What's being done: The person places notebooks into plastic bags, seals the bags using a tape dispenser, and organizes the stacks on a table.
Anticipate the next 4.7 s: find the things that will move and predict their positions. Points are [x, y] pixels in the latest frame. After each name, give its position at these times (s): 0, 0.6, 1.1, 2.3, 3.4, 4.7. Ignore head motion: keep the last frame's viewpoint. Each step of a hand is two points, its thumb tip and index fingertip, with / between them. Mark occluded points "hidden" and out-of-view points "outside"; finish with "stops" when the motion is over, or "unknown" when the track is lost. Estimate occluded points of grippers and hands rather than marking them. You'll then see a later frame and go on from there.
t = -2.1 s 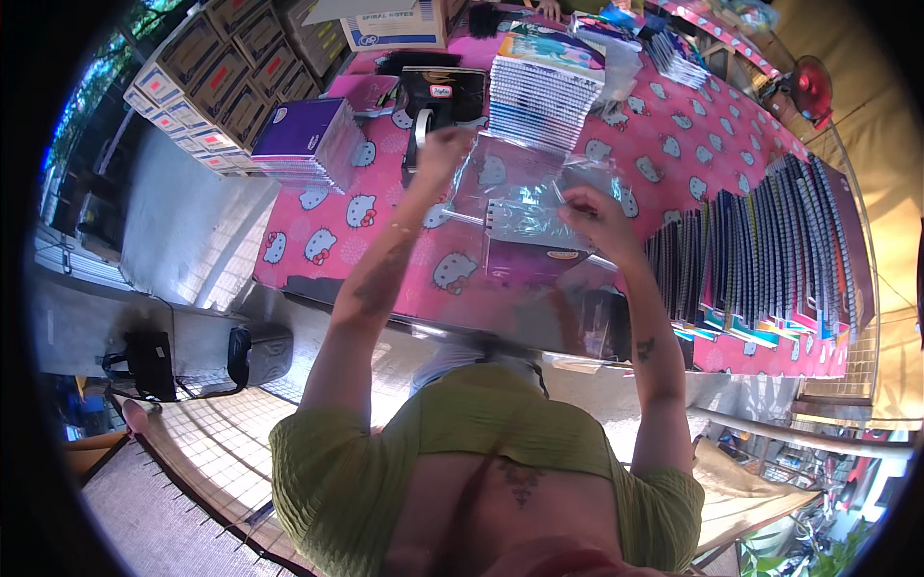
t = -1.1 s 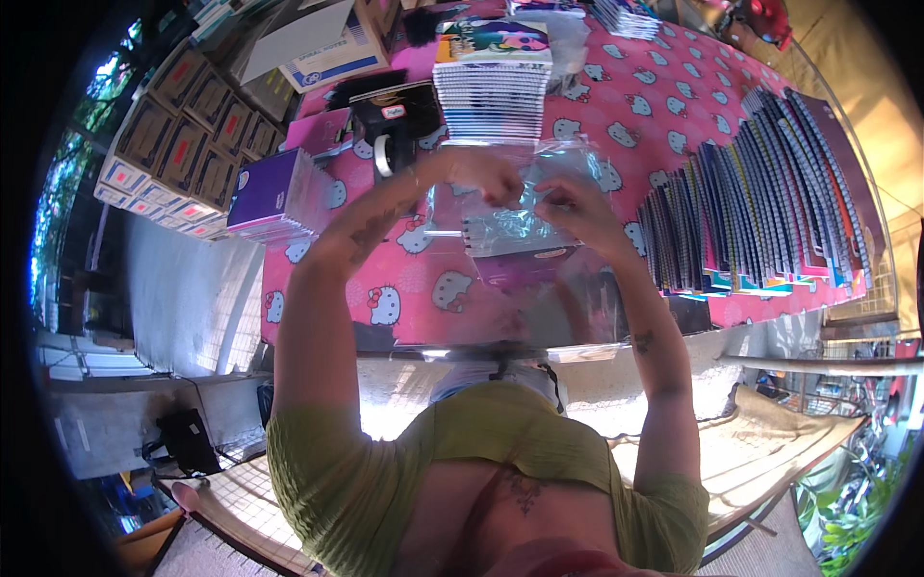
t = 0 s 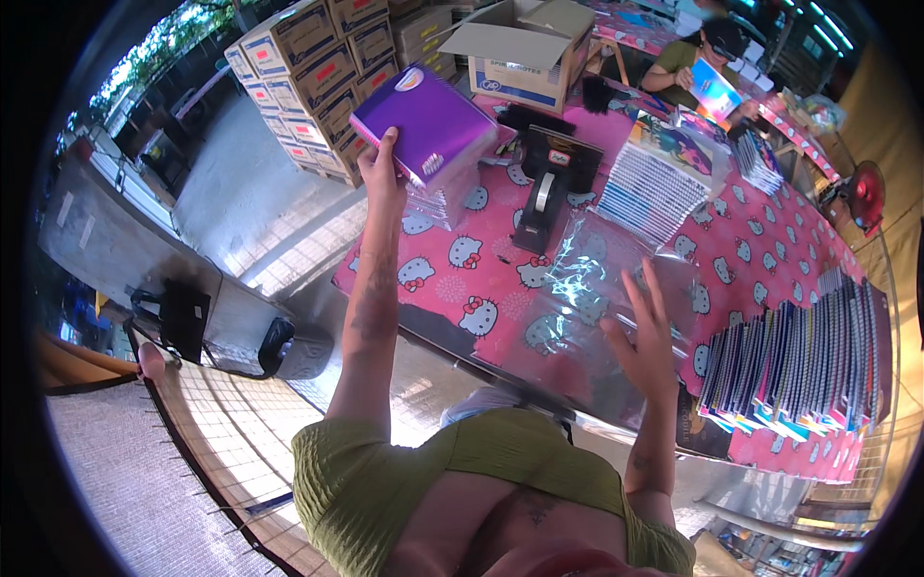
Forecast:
plastic-wrapped purple notebook bundle: [424, 124] [456, 141] [427, 135] stops
spiral notebook bundle with blue and purple covers: [869, 351] [869, 351] [868, 362] [661, 266] [470, 281] [590, 307]
clear plastic wrapping sheet: hidden hidden hidden hidden [610, 315] [633, 361]
left hand: [398, 132]/[385, 136] [431, 115]/[417, 108] [834, 365]/[881, 357] [590, 288]/[595, 237] [451, 303]/[437, 258] [563, 298]/[551, 274]
right hand: [606, 323]/[631, 275] [797, 468]/[824, 464] [852, 416]/[870, 401] [692, 316]/[732, 261] [478, 301]/[507, 256] [649, 383]/[678, 347]

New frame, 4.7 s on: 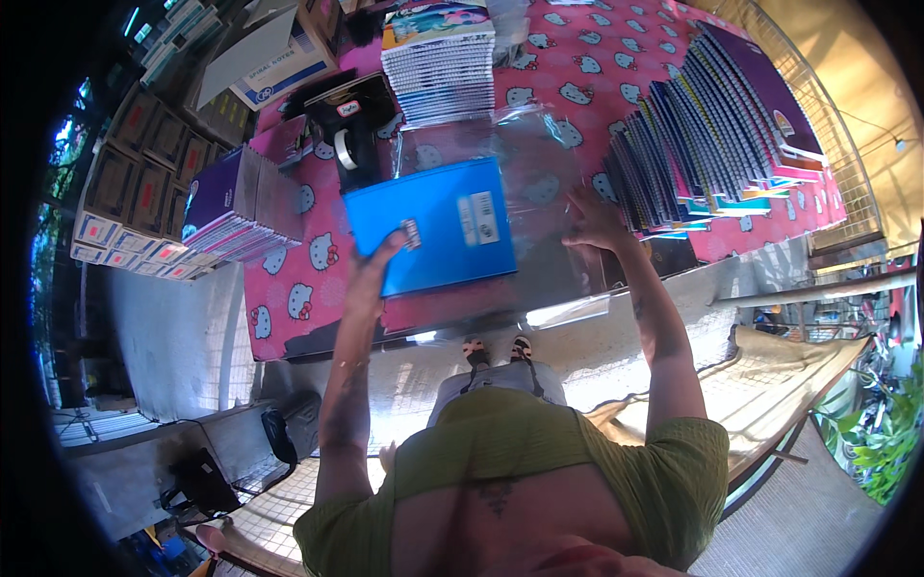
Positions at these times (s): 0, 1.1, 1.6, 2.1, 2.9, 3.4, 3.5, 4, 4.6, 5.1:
spiral notebook bundle with blue and purple covers: [430, 226] [500, 212] stops
clear plastic wrapping sheet: [534, 231] [499, 228] [497, 235] [497, 238] [498, 205] [494, 204] [493, 204] [487, 204] [501, 197] [499, 194]
left hand: [397, 239]/[384, 222] [457, 211]/[447, 219] [449, 303]/[449, 297] [458, 307]/[450, 299] [435, 237]/[433, 223] [418, 212]/[422, 217] [421, 215]/[425, 221] [407, 221]/[412, 224] [434, 174]/[433, 163] [485, 140]/[483, 133]
right hand: [564, 240]/[568, 189] [547, 220]/[544, 215] [550, 294]/[547, 285] [554, 292]/[553, 286] [585, 216]/[579, 209] [577, 204]/[572, 207] [569, 204]/[563, 209] [540, 231]/[549, 211] [487, 273]/[489, 235] [485, 275]/[486, 238]

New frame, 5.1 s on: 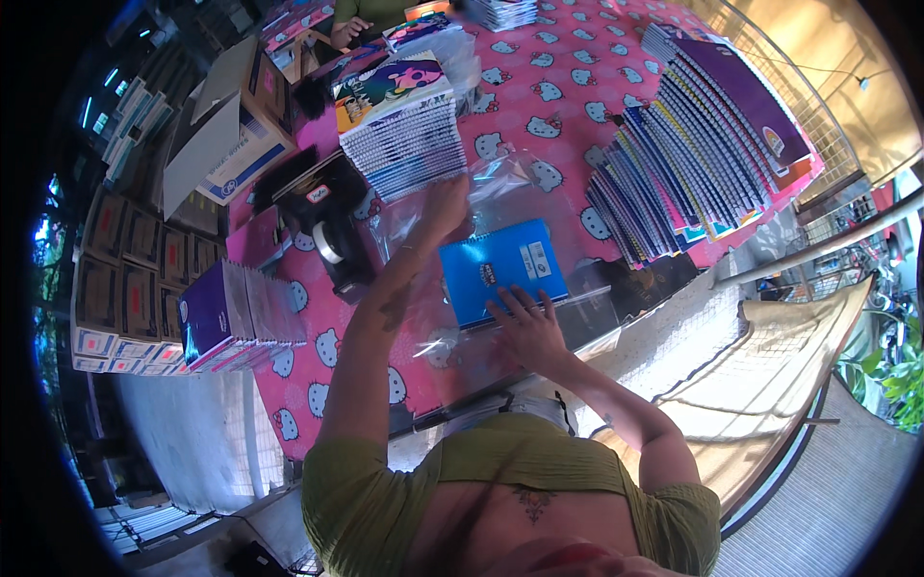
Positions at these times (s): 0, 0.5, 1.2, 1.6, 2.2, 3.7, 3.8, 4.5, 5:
spiral notebook bundle with blue and purple covers: [502, 273] [501, 272] [497, 270] [498, 269] [492, 276] [491, 283] [493, 279] [489, 294] [485, 294]
clear plastic wrapping sheet: [494, 252] [496, 256] [495, 273] [499, 270] [494, 277] [492, 284] [494, 280] [480, 283] [477, 285]
left hand: [468, 197]/[464, 190] [470, 213]/[474, 205] [505, 292]/[499, 276] [498, 288]/[492, 267] [434, 314]/[425, 301] [523, 317]/[508, 308] [535, 317]/[524, 306] [336, 290]/[325, 285] [341, 311]/[330, 307]
right hand: [499, 339]/[492, 304] [497, 336]/[490, 301] [496, 333]/[488, 302] [501, 311]/[500, 275] [535, 307]/[522, 281] [495, 274]/[490, 249] [488, 260]/[484, 237] [535, 267]/[519, 253] [453, 311]/[437, 269]

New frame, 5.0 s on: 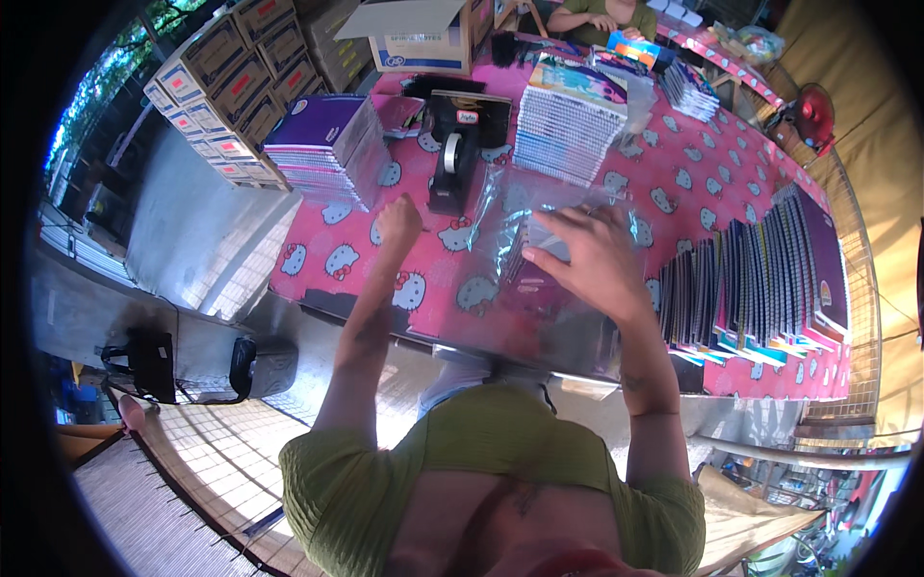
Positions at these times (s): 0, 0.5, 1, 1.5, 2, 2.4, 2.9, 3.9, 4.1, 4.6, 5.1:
spiral notebook bundle with blue and purple covers: [560, 260] [555, 256] [561, 265] [561, 255] [565, 259] [561, 265] [553, 253] [544, 250] [566, 252] [572, 250] [560, 270]
clear plastic wrapping sheet: [560, 248] [554, 239] [565, 248] [565, 234] [570, 244] [561, 245] [555, 239] [546, 236] [569, 238] [570, 238] [561, 246]
left hand: [414, 211]/[407, 202] [520, 214]/[527, 204] [565, 215]/[567, 211] [562, 210]/[541, 170] [542, 261]/[549, 219] [542, 242]/[551, 217] [448, 170]/[428, 164] [544, 219]/[540, 222] [575, 209]/[571, 202] [562, 251]/[547, 205] [527, 234]/[521, 215]
right hand: [533, 250]/[543, 214] [547, 266]/[551, 233] [580, 289]/[578, 249] [599, 221]/[596, 191] [587, 270]/[584, 214] [578, 255]/[576, 231] [576, 226]/[577, 212] [573, 221]/[574, 194] [595, 224]/[603, 193] [581, 281]/[538, 259] [606, 245]/[599, 224]

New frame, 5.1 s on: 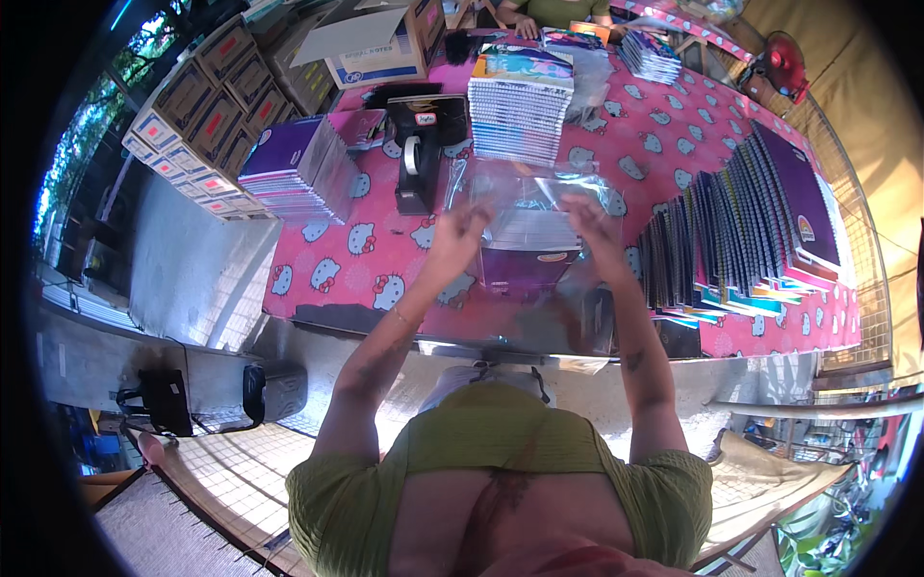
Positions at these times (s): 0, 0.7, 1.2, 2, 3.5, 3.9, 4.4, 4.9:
spiral notebook bundle with blue and purple covers: [528, 250] [486, 248] [475, 247] [513, 240] [533, 260] [523, 281] [519, 281] [529, 270]
clear plastic wrapping sheet: [527, 225] [482, 234] [471, 232] [516, 213] [530, 231] [523, 257] [520, 256] [530, 246]
left hand: [489, 218]/[485, 201] [409, 184]/[411, 188] [443, 191]/[450, 178] [512, 202]/[517, 199] [512, 220]/[514, 196] [508, 248]/[511, 209] [515, 226]/[513, 197] [535, 188]/[535, 184]
right hand: [570, 218]/[564, 199] [503, 219]/[510, 200] [486, 223]/[494, 194] [568, 259]/[600, 222] [538, 194]/[545, 166] [547, 251]/[543, 217] [538, 224]/[542, 199] [548, 214]/[543, 191]

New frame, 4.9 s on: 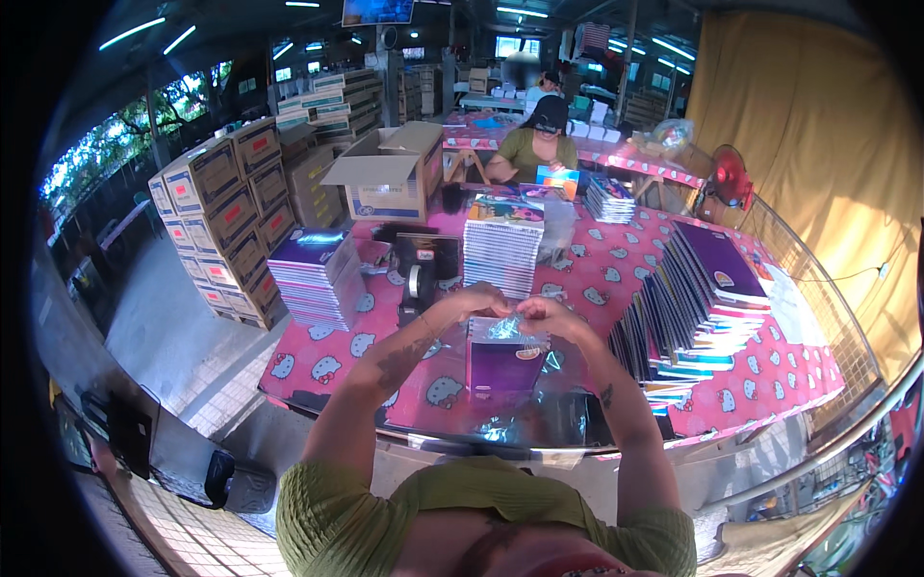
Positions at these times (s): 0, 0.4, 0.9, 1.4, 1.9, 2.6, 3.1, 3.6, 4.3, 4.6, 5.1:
spiral notebook bundle with blue and purple covers: [507, 356] [500, 353] [503, 348] [496, 353] [498, 356] [313, 241] [296, 235] [323, 226] stops
multicolored spiral notebook bundle: [718, 267] [718, 267] [718, 267] [718, 267] [718, 267] [718, 267] [718, 267] [718, 267] [713, 275] [718, 269] [639, 266]
clear plastic wrapping sheet: [507, 338] [498, 340] [499, 339] [496, 344] [499, 347] [315, 239] [299, 233] [325, 225] stops
left hand: [510, 309]/[509, 309] [416, 316]/[403, 310] [387, 335]/[387, 337] [496, 334]/[487, 340] [482, 374]/[475, 343] [295, 228]/[289, 241] [284, 237]/[268, 266] [651, 305]/[667, 257] [676, 311]/[694, 256] [678, 294]/[695, 233] [585, 304]/[575, 238]
right hand: [520, 328]/[516, 312] [518, 337]/[519, 326] [522, 332]/[521, 320] [513, 333]/[512, 320] [517, 372]/[528, 348] [507, 312]/[353, 309] [603, 420]/[489, 497] [738, 345]/[771, 311] [739, 321]/[769, 284] [734, 299]/[752, 256] [658, 305]/[709, 230]

